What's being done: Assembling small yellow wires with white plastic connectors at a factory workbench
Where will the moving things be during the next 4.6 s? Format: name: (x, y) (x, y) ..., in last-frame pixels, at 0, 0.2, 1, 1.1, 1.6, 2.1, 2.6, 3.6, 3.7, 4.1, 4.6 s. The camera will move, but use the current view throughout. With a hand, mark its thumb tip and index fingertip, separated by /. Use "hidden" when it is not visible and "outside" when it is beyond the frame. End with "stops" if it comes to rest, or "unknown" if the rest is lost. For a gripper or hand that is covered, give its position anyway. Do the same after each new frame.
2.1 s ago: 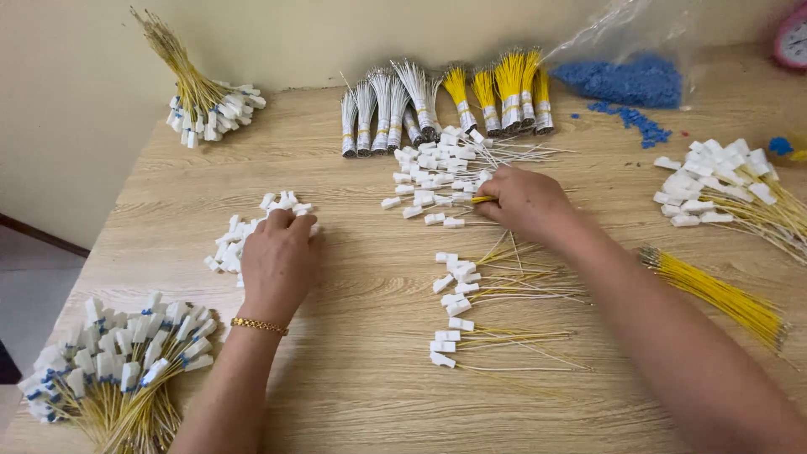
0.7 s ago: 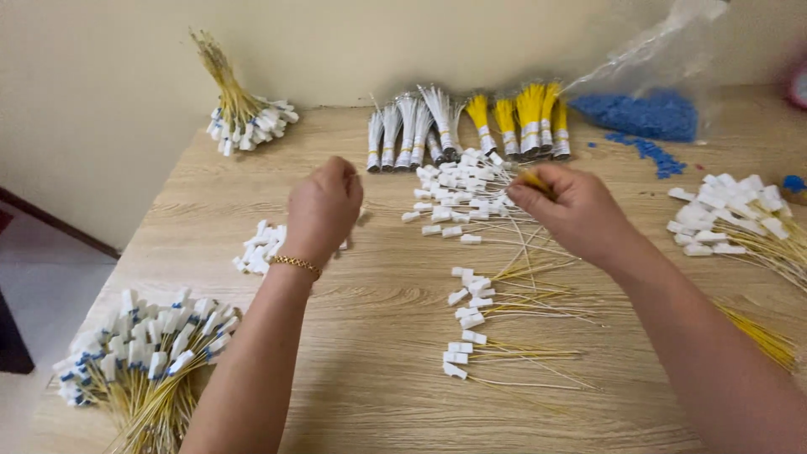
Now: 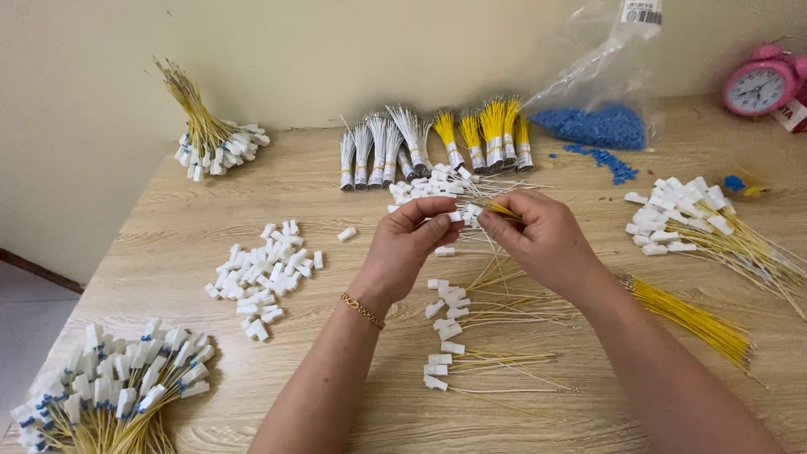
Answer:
small bunch of yellow wires: (499, 209) (496, 210) (484, 223) (483, 225) (482, 210) (477, 219) (480, 213) (493, 220) stops
left hand: (449, 218)/(452, 203) (448, 222)/(452, 208) (452, 229)/(456, 218) (452, 229)/(455, 218) (454, 232)/(456, 222) (455, 222)/(457, 221) (451, 222)/(456, 225) (449, 224)/(455, 217) (451, 224)/(457, 219) stops
right hand: (483, 216)/(487, 217) (480, 217)/(481, 220) (475, 230)/(473, 226) (473, 234)/(472, 229) (484, 215)/(480, 223) (480, 222)/(473, 225) (482, 217)/(475, 221) (480, 229)/(481, 225) stops

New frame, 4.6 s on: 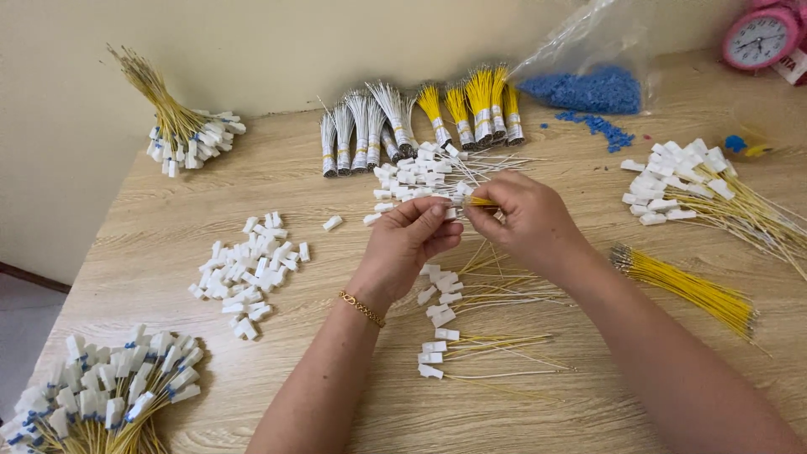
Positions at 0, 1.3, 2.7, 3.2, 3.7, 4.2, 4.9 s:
small bunch of yellow wires: (482, 202) (512, 157) (484, 209) stops
white connector with wire: (450, 213) (424, 271) stops
white connector with wire: hidden (434, 234) (443, 216) (442, 216) (448, 218) (451, 219) (457, 221)
left hand: (441, 206)/(448, 205) (430, 243)/(432, 228) (441, 217)/(443, 212) (433, 214)/(439, 204) (440, 218)/(443, 207) (444, 220)/(446, 208) (450, 222)/(451, 210)
right hand: (467, 211)/(471, 206) (504, 162)/(500, 175) (466, 216)/(460, 208) (469, 218)/(465, 209) (466, 219)/(466, 215) (467, 212)/(464, 217) (466, 218)/(470, 223)

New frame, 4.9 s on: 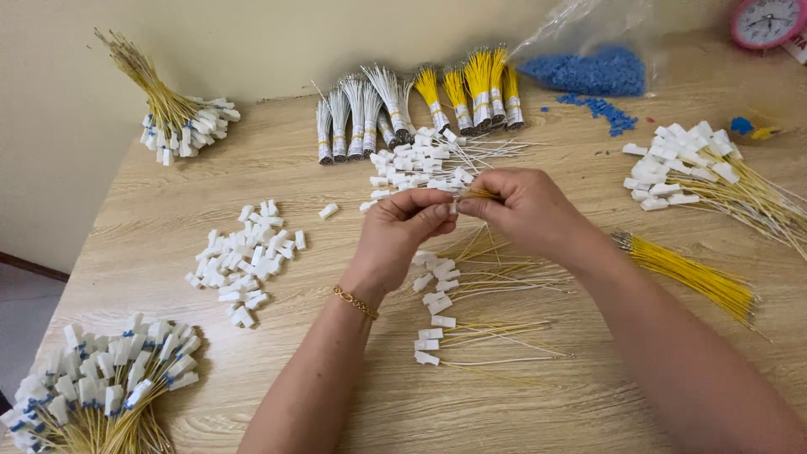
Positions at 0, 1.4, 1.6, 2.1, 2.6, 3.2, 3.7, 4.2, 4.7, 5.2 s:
small bunch of yellow wires: (480, 193) (482, 198) (480, 194) (481, 194) (481, 191) (482, 190) (478, 197) (467, 198) (465, 215) (467, 193)
white connector with wire: (453, 207) (440, 232) stops
white connector with wire: hidden (436, 205) (436, 202) (433, 201) (428, 201) (429, 199) (436, 204) (439, 209) (398, 278) (398, 278)
left hand: (446, 208)/(447, 195) (444, 208)/(441, 198) (441, 203)/(442, 200) (438, 202)/(439, 201) (423, 198)/(430, 185) (424, 201)/(427, 184) (434, 209)/(434, 192) (439, 210)/(439, 196) (404, 222)/(401, 207) (389, 215)/(386, 206)
right hand: (462, 203)/(466, 209) (458, 207)/(459, 206) (457, 204)/(454, 201) (459, 202)/(459, 196) (462, 200)/(463, 197) (464, 199)/(465, 199) (457, 204)/(458, 202) (455, 210)/(458, 205) (459, 220)/(456, 223) (462, 198)/(460, 201)

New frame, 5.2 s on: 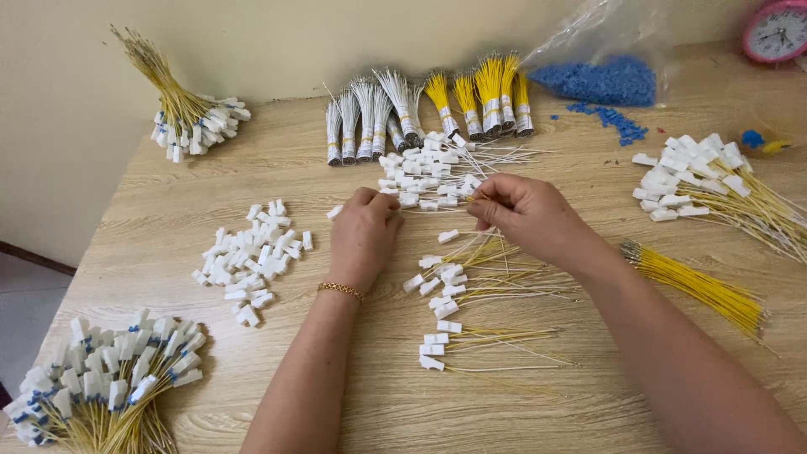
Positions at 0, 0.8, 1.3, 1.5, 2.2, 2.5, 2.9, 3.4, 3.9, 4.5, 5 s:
small bunch of yellow wires: (477, 198) (484, 197) (487, 190) (485, 206) (492, 204) (493, 204) (490, 207) (485, 206) (481, 207) (507, 169) (492, 190)
white connector with wire: hidden (435, 206) (449, 208) (451, 209) (446, 209) (445, 208) (451, 211) (451, 213) (456, 217) (416, 259) (416, 259)
left hand: (397, 218)/(394, 209) (425, 216)/(434, 203) (446, 211)/(450, 209) (448, 209)/(452, 210) (436, 203)/(447, 200) (436, 202)/(446, 197) (442, 207)/(449, 202) (440, 208)/(448, 203) (448, 212)/(453, 207) (415, 216)/(415, 204) (413, 216)/(409, 209)
right hand: (472, 204)/(469, 206) (475, 206)/(471, 204) (476, 194)/(471, 195) (460, 215)/(460, 205) (471, 213)/(471, 210) (476, 214)/(477, 211) (470, 213)/(472, 217) (464, 213)/(465, 217) (467, 212)/(469, 217) (504, 172)/(502, 176) (482, 201)/(477, 200)

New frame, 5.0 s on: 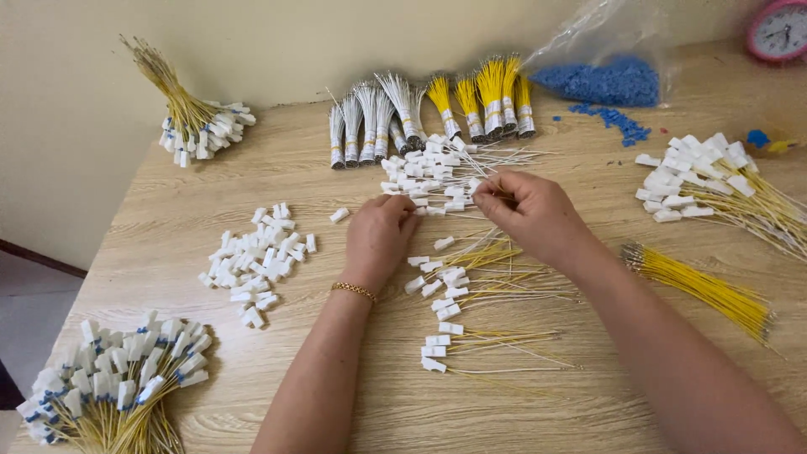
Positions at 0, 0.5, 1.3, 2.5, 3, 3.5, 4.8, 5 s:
small bunch of yellow wires: (492, 192) (487, 198) (487, 203) (478, 206) (476, 210) hidden hidden hidden
white connector with wire: (417, 208) (437, 205) (443, 209) (453, 217) (457, 218) (432, 250) stops
left hand: (414, 219)/(411, 211) (435, 213)/(435, 196) (435, 212)/(441, 198) (444, 219)/(449, 208) (449, 221)/(454, 210) (415, 219)/(424, 208) (434, 197)/(443, 192) (434, 199)/(444, 195)
right hand: (482, 203)/(477, 202) (471, 203)/(468, 202) (473, 209)/(473, 209) (472, 213)/(470, 213) (469, 215)/(471, 217) (513, 169)/(503, 150) (476, 204)/(477, 204) (478, 202)/(478, 203)

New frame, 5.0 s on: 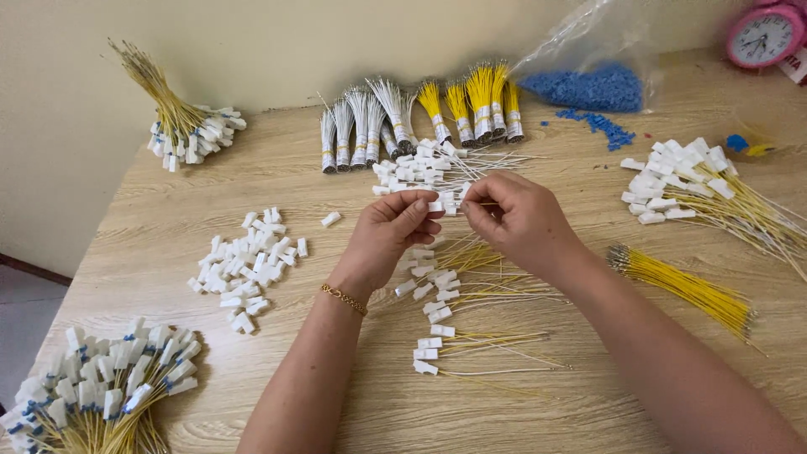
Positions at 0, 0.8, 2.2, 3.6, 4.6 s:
white connector with wire: (435, 206) (435, 206) (444, 213) (444, 263) hidden
large bunch of yellow wires: (681, 286) (681, 286) (681, 286) (676, 252) (735, 218)
left hand: (425, 202)/(434, 198) (423, 201)/(435, 196) (432, 209)/(440, 203) (442, 249)/(453, 233) (641, 250)/(662, 225)
right hand: (468, 205)/(468, 206) (467, 194)/(464, 195) (466, 214)/(464, 214) (661, 250)/(672, 258) (676, 223)/(672, 225)

